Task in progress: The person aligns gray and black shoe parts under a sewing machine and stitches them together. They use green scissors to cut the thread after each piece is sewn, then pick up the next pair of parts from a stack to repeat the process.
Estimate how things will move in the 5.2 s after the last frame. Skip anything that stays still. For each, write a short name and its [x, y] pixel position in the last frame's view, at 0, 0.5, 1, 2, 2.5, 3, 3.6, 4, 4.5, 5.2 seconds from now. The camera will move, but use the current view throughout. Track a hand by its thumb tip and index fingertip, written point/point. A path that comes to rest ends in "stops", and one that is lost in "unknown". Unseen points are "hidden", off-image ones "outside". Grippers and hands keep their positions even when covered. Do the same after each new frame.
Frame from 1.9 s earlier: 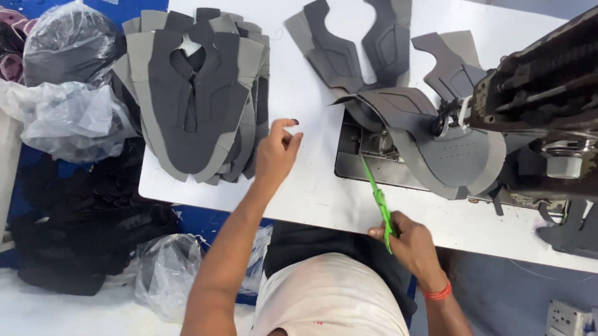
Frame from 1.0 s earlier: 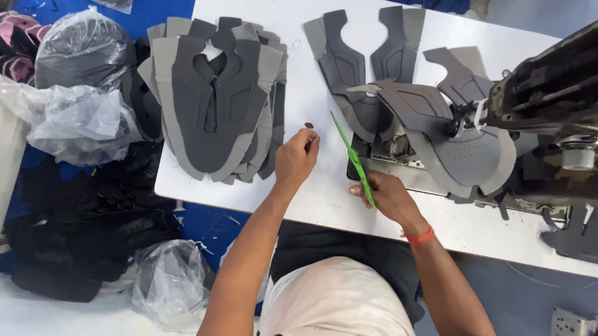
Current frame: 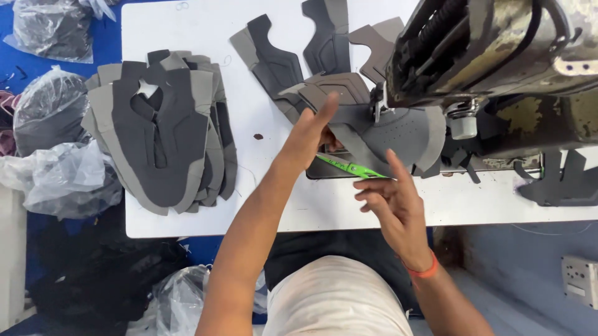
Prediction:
gray and black shoe upper: [378, 133] [356, 124] [338, 110] [341, 93] stops
gray and black shoe upper: [155, 135] [155, 135] [155, 135] [155, 135] [162, 130] [147, 150] [310, 195] [353, 223] [391, 203] [395, 194]
small black overlay piece: hidden hidden hidden hidden hidden [454, 154] [354, 228] [414, 219] [501, 208] [382, 202]
left hand: [328, 101]/[341, 124] [354, 129]/[363, 135] [353, 117]/[363, 132] [323, 165]/[321, 153] [156, 144]/[121, 143] [124, 149]/[100, 145] [292, 234]/[294, 209] [308, 261]/[314, 239] [371, 216]/[373, 201] [363, 211]/[364, 195]
right hand: [370, 195]/[389, 153] [397, 146]/[411, 118] [402, 129]/[405, 123] [548, 46]/[562, 28] unknown

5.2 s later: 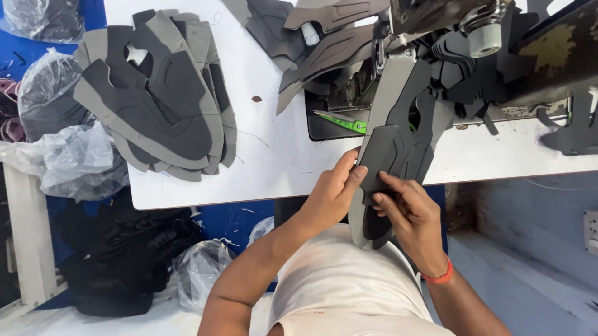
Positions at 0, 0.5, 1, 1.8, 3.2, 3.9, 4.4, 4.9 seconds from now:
gray and black shoe upper: [397, 149] [395, 146] [363, 159] [357, 165] [377, 167] [385, 162] stops
small black overlay piece: [383, 159] [378, 159] [333, 160] [333, 165] [334, 171] [335, 165] stops
left hand: [363, 168]/[365, 152] [372, 182]/[368, 167] [330, 181]/[330, 163] [340, 189]/[327, 164] [357, 198]/[355, 191] [359, 197]/[356, 185] stops
right hand: [379, 198]/[381, 175] [375, 201]/[375, 179] [379, 198]/[369, 176] [363, 202]/[369, 176] [416, 205]/[428, 173] stops

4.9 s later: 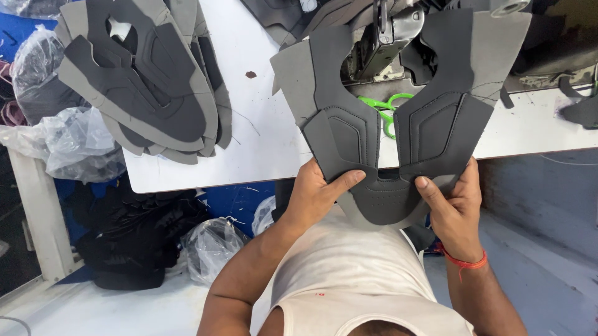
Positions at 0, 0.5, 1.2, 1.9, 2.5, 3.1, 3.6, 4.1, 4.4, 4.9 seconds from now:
gray and black shoe upper: [388, 138] [387, 139] [374, 146] [390, 135] [387, 136] [383, 131] [385, 114] [384, 84] [383, 64] [380, 53]
small black overlay piece: [334, 143] [335, 146] [344, 154] [374, 146] [376, 145] [370, 138] [373, 119] [372, 76] [369, 53] [367, 42]
left hand: [361, 174]/[357, 164] [362, 178]/[360, 167] [363, 188]/[363, 169] [371, 179]/[356, 152] [358, 140]/[337, 151] [355, 113]/[351, 119] [353, 92]/[342, 92] [353, 44]/[343, 39] [352, 21]/[337, 14] [354, 60]/[327, 13]
right hand: [421, 179]/[440, 150] [420, 179]/[438, 150] [386, 187]/[383, 159] [395, 185]/[408, 168] [396, 184]/[412, 158] [393, 183]/[414, 144] [397, 164]/[415, 120] [402, 126]/[428, 66] [398, 102]/[427, 39] [398, 87]/[424, 24]

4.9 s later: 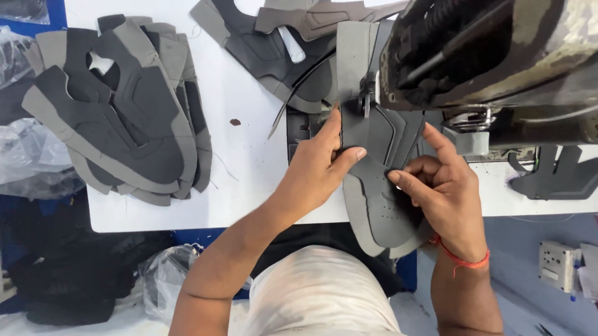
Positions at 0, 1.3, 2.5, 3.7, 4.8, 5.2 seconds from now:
gray and black shoe upper: [383, 145] [355, 135] [351, 133] [368, 132] [362, 120] [355, 117]
left hand: [361, 151]/[337, 100] [362, 97]/[388, 75] [354, 124]/[369, 66] [353, 101]/[359, 53] [348, 116]/[336, 77] [346, 117]/[323, 84]
right hand: [396, 175]/[422, 124] [370, 138]/[382, 105] [396, 116]/[397, 113] [375, 171]/[359, 182] [400, 150]/[418, 122] [411, 134]/[419, 142]

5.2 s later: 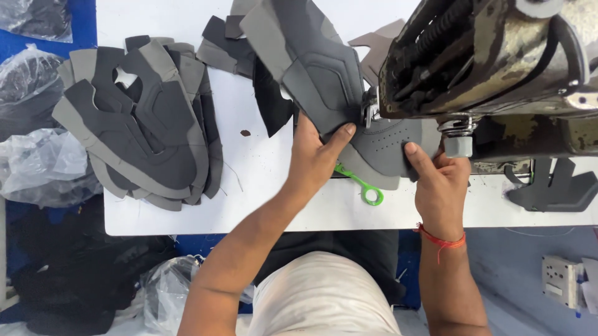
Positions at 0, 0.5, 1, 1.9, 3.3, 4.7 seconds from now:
green scissors: [355, 178] [355, 178] [354, 200] [277, 218] [344, 187] [344, 187]
gray and black shoe upper: [248, 61] [248, 61] [208, 67] [214, 112] [291, 60] [291, 60]
gray and black shoe upper: [360, 126] [350, 121] [350, 121] [350, 121] [334, 129] [342, 94]
left hand: [351, 126]/[331, 97] [280, 126]/[256, 112] [206, 87]/[190, 53] [219, 173]/[182, 147] [351, 143]/[353, 144] [310, 184]/[308, 171]
right hand: [411, 143]/[418, 150] [395, 182]/[393, 172] [372, 234]/[377, 234] [358, 243]/[301, 260] [400, 160]/[421, 131] [449, 155]/[460, 138]

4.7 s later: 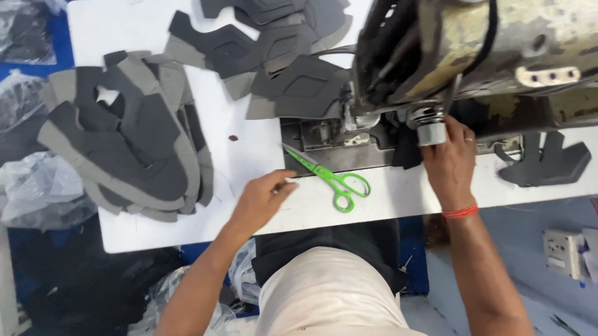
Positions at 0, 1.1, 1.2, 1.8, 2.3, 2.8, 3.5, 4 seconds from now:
gray and black shoe upper: [121, 145] [116, 169] [97, 184] [346, 213] [377, 207] [376, 196] [361, 209] [354, 212]
small black overlay piece: hidden [315, 229] [300, 250] [381, 236] [464, 221] [360, 204] [326, 212] [320, 211]
left hand: [292, 184]/[289, 171] [80, 169]/[73, 166] [61, 185]/[58, 177] [280, 241]/[283, 217] [354, 213]/[355, 201] [355, 225]/[351, 207] [332, 237]/[333, 218] [326, 235]/[322, 221]
right hand: [427, 141]/[436, 124] [344, 238]/[336, 231] [320, 250]/[312, 246] [380, 237]/[382, 243] [449, 249]/[460, 232] [363, 247]/[363, 226] [383, 238]/[382, 211] [366, 256]/[359, 217]

